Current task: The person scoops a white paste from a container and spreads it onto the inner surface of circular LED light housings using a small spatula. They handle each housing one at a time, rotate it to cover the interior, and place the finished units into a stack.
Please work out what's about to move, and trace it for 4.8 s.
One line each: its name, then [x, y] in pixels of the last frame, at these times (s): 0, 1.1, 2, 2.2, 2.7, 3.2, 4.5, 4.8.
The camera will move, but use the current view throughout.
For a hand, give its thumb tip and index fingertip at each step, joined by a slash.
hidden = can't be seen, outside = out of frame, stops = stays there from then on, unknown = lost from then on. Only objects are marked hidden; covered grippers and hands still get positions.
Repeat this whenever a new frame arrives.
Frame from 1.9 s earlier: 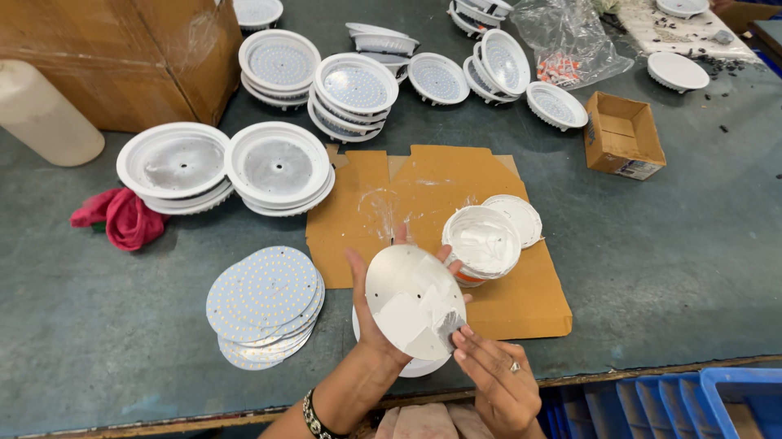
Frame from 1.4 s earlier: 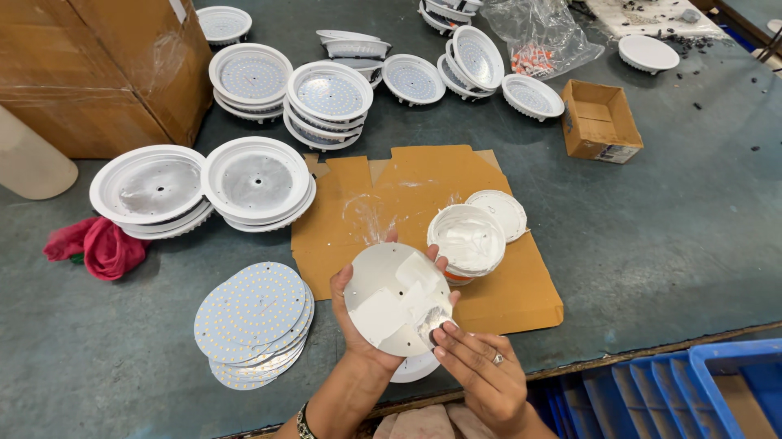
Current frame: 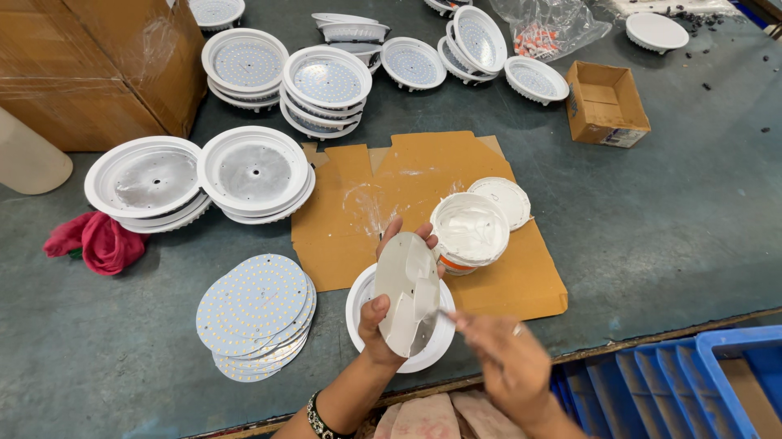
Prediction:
small metal spatula: [450, 317] [461, 311] [443, 319] [444, 318] [449, 340] [453, 318] [458, 356] [484, 314]
round LED circuit board: [407, 294] [409, 288] [408, 284] [408, 282] [405, 278] [419, 286] [413, 283] [431, 297]
left hand: [383, 297]/[398, 219] [385, 289]/[397, 217] [398, 282]/[384, 225] [399, 281]/[381, 224] [389, 270]/[376, 221] [386, 265]/[407, 222] [391, 278]/[397, 219] [419, 316]/[427, 228]
right hand: [470, 332]/[464, 318] [483, 323]/[469, 305] [465, 335]/[453, 316] [466, 331]/[453, 314] [471, 356]/[463, 339] [489, 335]/[470, 323] [483, 364]/[467, 348] [491, 320]/[485, 302]

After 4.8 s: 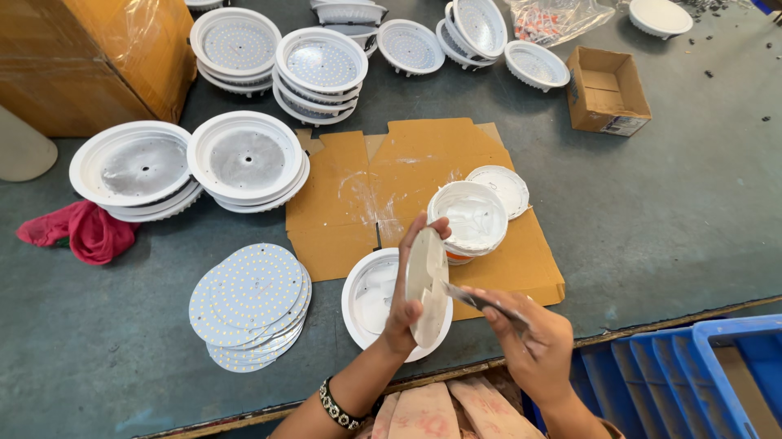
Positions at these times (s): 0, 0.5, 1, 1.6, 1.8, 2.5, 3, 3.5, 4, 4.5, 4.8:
small metal spatula: [481, 304] [470, 280] [457, 296] [428, 315] [426, 328] [431, 271] [440, 261] [452, 278] [477, 275] [521, 299] [507, 312]
round LED circuit board: [428, 287] [432, 292] [430, 290] [419, 282] [415, 279] [425, 296] [423, 294] [416, 289] [429, 303] [392, 279] [393, 284]
left hand: [415, 306]/[424, 217] [430, 327]/[430, 221] [417, 323]/[419, 220] [385, 292]/[409, 217] [381, 285]/[402, 215] [386, 295]/[428, 222] [385, 296]/[431, 222] [372, 287]/[422, 217] [410, 337]/[438, 230] [326, 249]/[415, 219] [334, 256]/[418, 229]
right hand: [488, 310]/[483, 291] [474, 285]/[471, 267] [457, 302]/[451, 282] [443, 335]/[441, 319] [442, 351]/[438, 337] [448, 297]/[438, 279] [465, 283]/[457, 265] [479, 300]/[472, 287] [476, 278]/[476, 259] [522, 304]/[526, 285] [509, 316]/[508, 298]

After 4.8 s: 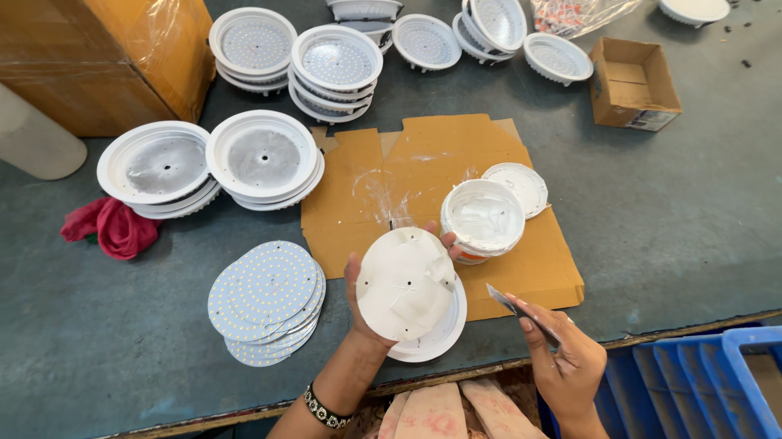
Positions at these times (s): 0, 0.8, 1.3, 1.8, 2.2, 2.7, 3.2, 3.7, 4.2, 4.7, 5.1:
small metal spatula: [522, 313] [532, 325] [556, 326] [567, 290] [556, 299] [561, 304] [546, 298] [541, 273] [501, 236] [508, 224] [495, 231]
round LED circuit board: [406, 283] [406, 304] [408, 303] [402, 286] [330, 74] [333, 48] stops
white round light housing: [412, 310] [412, 310] [412, 305] [401, 288] [329, 76] [333, 50] [336, 56] stops
white round light housing: [262, 154] [262, 154] [262, 154] [262, 154] [262, 154] [262, 154] [260, 152] [271, 152] [388, 297] [424, 299] [426, 301]
left hand: [347, 254]/[432, 227] [400, 320]/[390, 277] [370, 287]/[353, 259] [363, 261]/[362, 255] [297, 67]/[285, 65] [313, 34]/[285, 45] [290, 197]/[286, 185] [283, 170]/[278, 158] [374, 348]/[379, 339] [424, 358]/[433, 345] [428, 360]/[437, 346]
right hand: [524, 318]/[523, 299] [532, 326]/[532, 308] [574, 329]/[570, 314] [587, 277]/[577, 266] [583, 265]/[565, 256] [584, 268]/[567, 258] [568, 282]/[554, 273] [558, 266]/[546, 262] [492, 236]/[489, 226] [513, 221]/[506, 212] [499, 225]/[496, 214]

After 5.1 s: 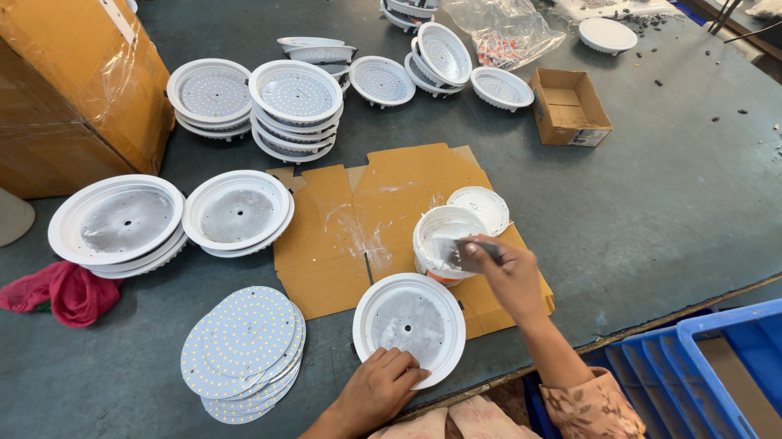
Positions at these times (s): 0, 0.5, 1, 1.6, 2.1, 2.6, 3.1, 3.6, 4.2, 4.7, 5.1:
small metal spatula: [467, 252] [499, 219] [440, 300] [411, 345] [428, 303] [419, 331] [434, 332] [414, 311] [407, 346] [441, 368] [461, 344]
white round light housing: [408, 330] [411, 331] [417, 330] [421, 334] stops
left hand: [416, 391]/[424, 375] [424, 400]/[428, 377] [389, 280]/[387, 287] [399, 289]/[400, 291] [401, 289]/[409, 289] [405, 290]/[411, 291] stops
right hand: [469, 247]/[466, 237] [502, 221]/[500, 208] [452, 310]/[440, 295] [430, 371]/[408, 356] [441, 326]/[427, 304] [439, 344]/[423, 327] [444, 349]/[431, 333] [430, 327]/[414, 309] [417, 372]/[404, 351] [467, 395]/[448, 382] [492, 354]/[463, 340]

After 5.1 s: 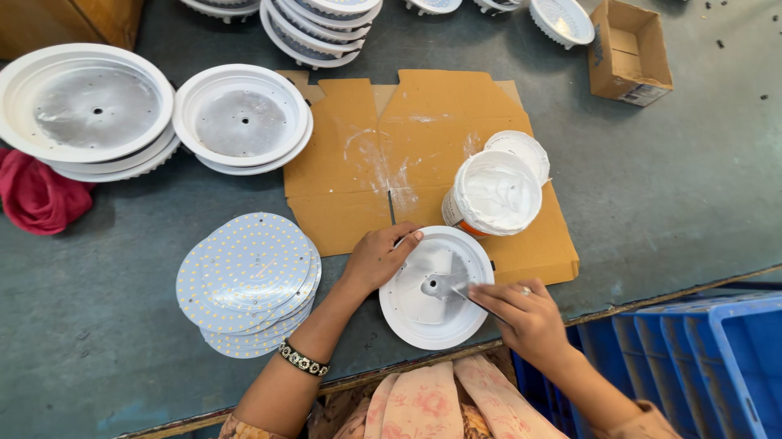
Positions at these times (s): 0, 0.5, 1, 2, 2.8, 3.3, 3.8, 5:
small metal spatula: [468, 294] [456, 296] [435, 262] [445, 263] [452, 267] [438, 329] [428, 263] [422, 253]
right hand: [497, 307]/[472, 291] [463, 323]/[451, 298] [449, 274]/[433, 260] [458, 276]/[443, 264] [472, 281]/[454, 265] [451, 351]/[437, 329] [438, 282]/[423, 266] [440, 270]/[425, 255]

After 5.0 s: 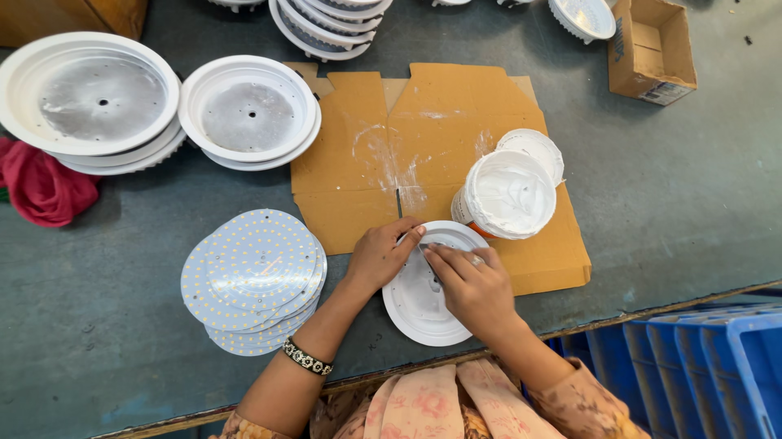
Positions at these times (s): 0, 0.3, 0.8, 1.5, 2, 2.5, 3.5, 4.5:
small metal spatula: [429, 252] [425, 298] [432, 295] [437, 289] [446, 317] [502, 276] [498, 198] [428, 270]
round LED circuit board: [263, 259] [263, 259] [263, 259] [263, 259] [263, 259] [256, 254] [365, 198] [417, 246]
left hand: [420, 228]/[421, 226] [422, 228]/[422, 228] [417, 226]/[417, 223] [404, 223]/[405, 220] [398, 222]/[397, 218] [308, 261]/[254, 191] [314, 181]/[344, 146] [347, 216]/[404, 195]
right hand: [447, 269]/[432, 254] [437, 325]/[423, 305] [454, 327]/[432, 305] [451, 322]/[437, 298] [460, 348]/[440, 320] [506, 280]/[502, 261] [497, 199]/[487, 189] [454, 296]/[440, 285]

